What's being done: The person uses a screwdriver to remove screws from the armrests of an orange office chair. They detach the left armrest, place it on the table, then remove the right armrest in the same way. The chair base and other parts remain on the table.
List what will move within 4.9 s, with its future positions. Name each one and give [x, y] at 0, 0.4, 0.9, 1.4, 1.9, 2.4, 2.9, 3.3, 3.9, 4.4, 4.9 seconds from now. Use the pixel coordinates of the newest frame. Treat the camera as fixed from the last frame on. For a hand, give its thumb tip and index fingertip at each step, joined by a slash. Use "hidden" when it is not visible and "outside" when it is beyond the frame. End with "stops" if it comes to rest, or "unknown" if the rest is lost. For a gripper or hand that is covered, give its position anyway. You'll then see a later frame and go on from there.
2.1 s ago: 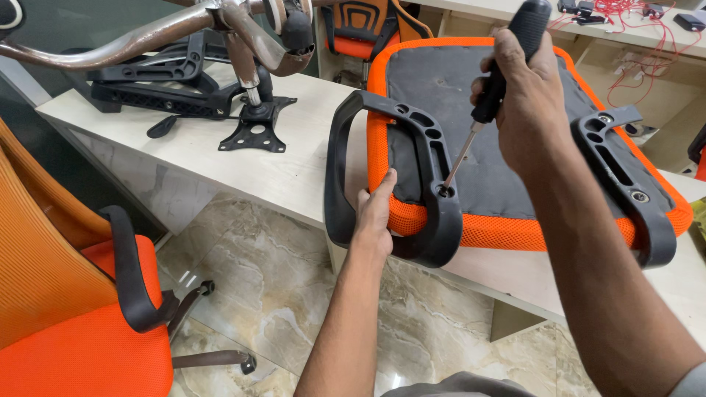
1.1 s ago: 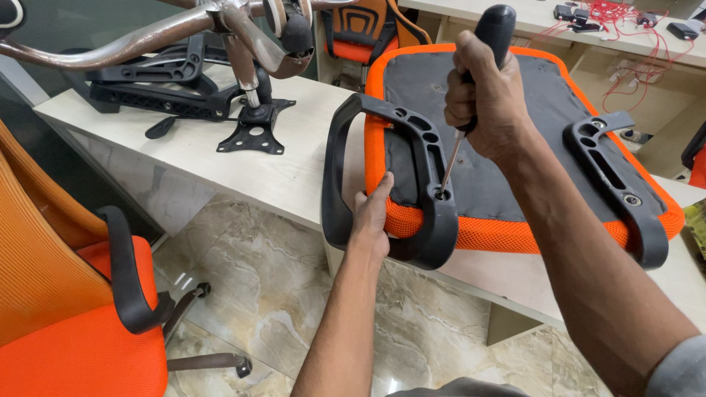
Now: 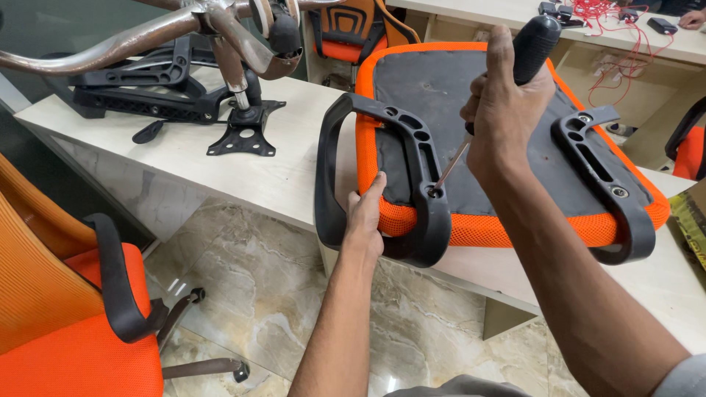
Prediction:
black-handled screwdriver: [488, 110] [468, 105] [471, 107] [452, 104] [473, 106] [456, 91] [485, 90] [499, 93] [492, 92] [483, 89] [479, 93]
small dark screw: [435, 192] [432, 192] [435, 193] [435, 194] [434, 194] [436, 185] [440, 181] [447, 182] stops
left hand: [380, 172]/[375, 187] [378, 174]/[373, 188] [381, 174]/[375, 188] [382, 174]/[375, 187] [382, 174]/[374, 188] [382, 168]/[377, 180] [415, 186]/[353, 190] [426, 176]/[363, 181] [432, 183]/[354, 164] stops
right hand: [493, 33]/[493, 67] [471, 54]/[474, 66] [473, 45]/[481, 61] [442, 26]/[451, 66] [506, 29]/[487, 57] [497, 8]/[452, 46] [528, 18]/[497, 36] [557, 24]/[520, 36] [546, 25]/[504, 42] [563, 21]/[485, 44] [533, 23]/[492, 32]

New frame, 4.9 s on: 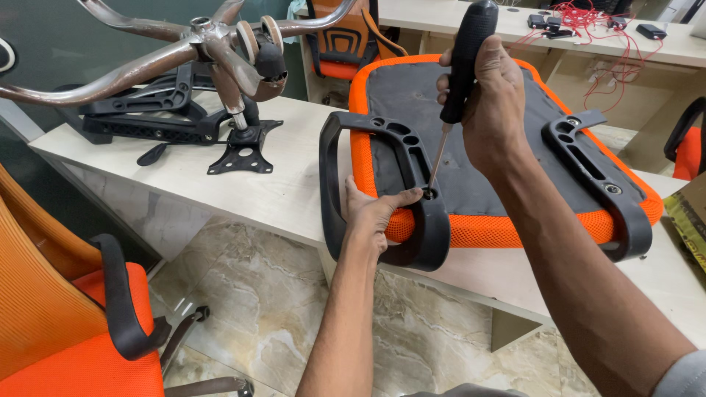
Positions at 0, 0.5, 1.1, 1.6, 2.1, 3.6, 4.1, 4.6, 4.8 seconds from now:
black-handled screwdriver: [455, 104] [448, 106] [445, 110] [442, 107] [447, 110] [438, 105] [442, 106] [442, 107] [452, 109]
right hand: [495, 38]/[463, 47] [470, 52]/[467, 47] [453, 69]/[451, 60] [450, 75]/[435, 72] [457, 86]/[435, 93] [440, 101]/[432, 94] [447, 104]/[434, 95] [456, 99]/[439, 102] [475, 87]/[447, 106]

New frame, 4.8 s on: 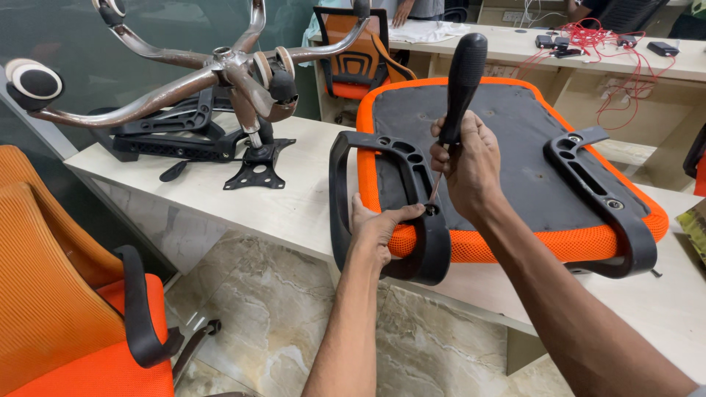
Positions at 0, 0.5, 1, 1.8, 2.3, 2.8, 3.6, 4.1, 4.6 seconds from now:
black-handled screwdriver: [451, 128] [442, 129] [433, 132] [459, 131] [470, 122] [454, 172] [439, 169] stops
orange chair seat with black underside: [500, 169] [501, 170] [503, 170] [497, 168] [498, 170] [490, 169] stops
right hand: [473, 107]/[447, 125] [461, 111]/[433, 121] [445, 117]/[422, 126] [480, 117]/[454, 131] [488, 104]/[457, 116] [452, 178]/[455, 159] [432, 220]/[425, 210] [428, 216]/[424, 208] [431, 218]/[420, 186]

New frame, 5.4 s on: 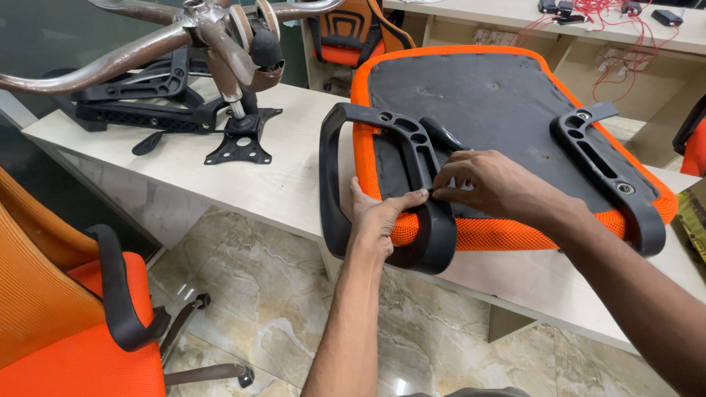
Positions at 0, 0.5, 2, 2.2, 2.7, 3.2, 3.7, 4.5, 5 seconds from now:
small dark screw: [432, 194] [432, 196] [431, 196] [432, 195] [433, 195] [433, 194] [434, 194] [434, 191] [458, 178]
left hand: [425, 197]/[354, 180] [423, 197]/[353, 181] [425, 195]/[354, 183] [424, 195]/[355, 182] [425, 196]/[355, 183] [424, 196]/[354, 183] [424, 195]/[355, 183] [424, 196]/[367, 173] [404, 192]/[355, 181]
right hand: [438, 199]/[437, 190] [439, 201]/[430, 190] [439, 199]/[436, 190] [439, 201]/[432, 191] [439, 200]/[430, 190] [438, 197]/[431, 187] [440, 197]/[432, 188] [440, 188]/[437, 176] [470, 175]/[466, 177]

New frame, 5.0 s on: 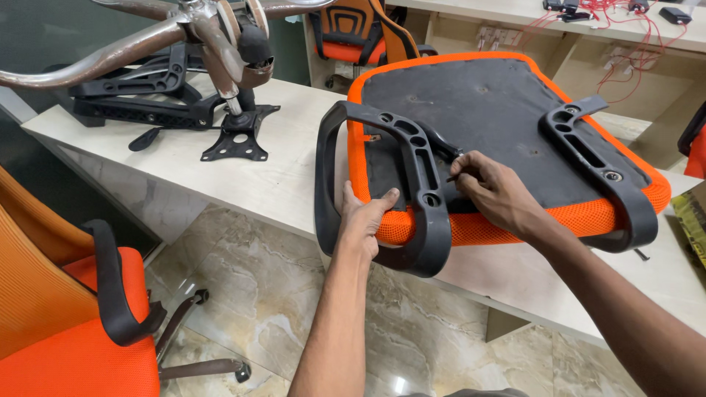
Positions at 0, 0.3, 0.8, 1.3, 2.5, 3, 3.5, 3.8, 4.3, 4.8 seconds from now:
black-handled screwdriver: [455, 153] [455, 153] [455, 153] [455, 153] [301, 128] [300, 98] [282, 78] [276, 85] [182, 92] outside
black plastic loop armrest: [383, 189] [383, 189] [387, 196] [357, 194] [301, 161] [296, 160] [288, 165] [288, 175] [256, 168] [207, 173]
orange chair seat with black underside: [492, 147] [486, 150] [486, 151] [486, 156] [446, 139] stops
left hand: [397, 191]/[349, 180] [391, 195]/[358, 179] [394, 203]/[364, 190] [382, 197]/[352, 204] [350, 186]/[358, 186] [345, 158]/[355, 160] [335, 155]/[341, 154] [331, 158]/[337, 155] [296, 155]/[309, 160] [166, 196]/[182, 203]
right hand: [463, 176]/[460, 178] [492, 166]/[479, 170] [439, 184]/[431, 190] [415, 201]/[408, 204] [369, 193]/[369, 194] [366, 181]/[363, 183] [367, 182]/[361, 181] [352, 191]/[344, 189] [342, 157]/[321, 175] [312, 170]/[293, 184]

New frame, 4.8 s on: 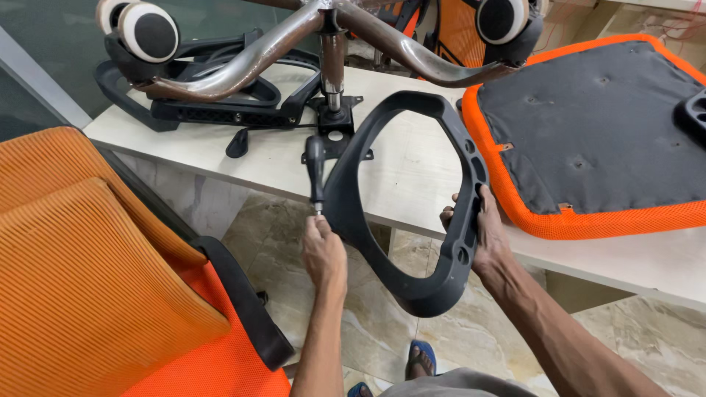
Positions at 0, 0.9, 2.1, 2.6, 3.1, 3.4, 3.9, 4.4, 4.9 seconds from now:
black-handled screwdriver: [318, 203] [205, 191] [207, 135] [214, 135] [221, 135] [217, 153] [268, 202] [423, 208] outside
black plastic loop armrest: [406, 198] [289, 157] [258, 105] [250, 93] [252, 90] [246, 95] [246, 95] [246, 95] hidden
small dark screw: hidden hidden hidden hidden [311, 177] [326, 185] [415, 208] [528, 237] [680, 275]
left hand: [319, 217]/[324, 220] [280, 197]/[265, 195] [239, 144]/[243, 143] [247, 134]/[242, 131] [264, 153]/[264, 156] [264, 172]/[261, 179] [298, 214]/[304, 222] [427, 224]/[430, 236] [691, 272]/[672, 286]
right hand: [485, 183]/[463, 199] [362, 136]/[349, 148] [319, 168]/[309, 183] [305, 144]/[299, 157] [312, 164]/[304, 165] [322, 172]/[317, 172] [339, 184]/[335, 184] [470, 185]/[463, 185] [700, 248]/[686, 242]

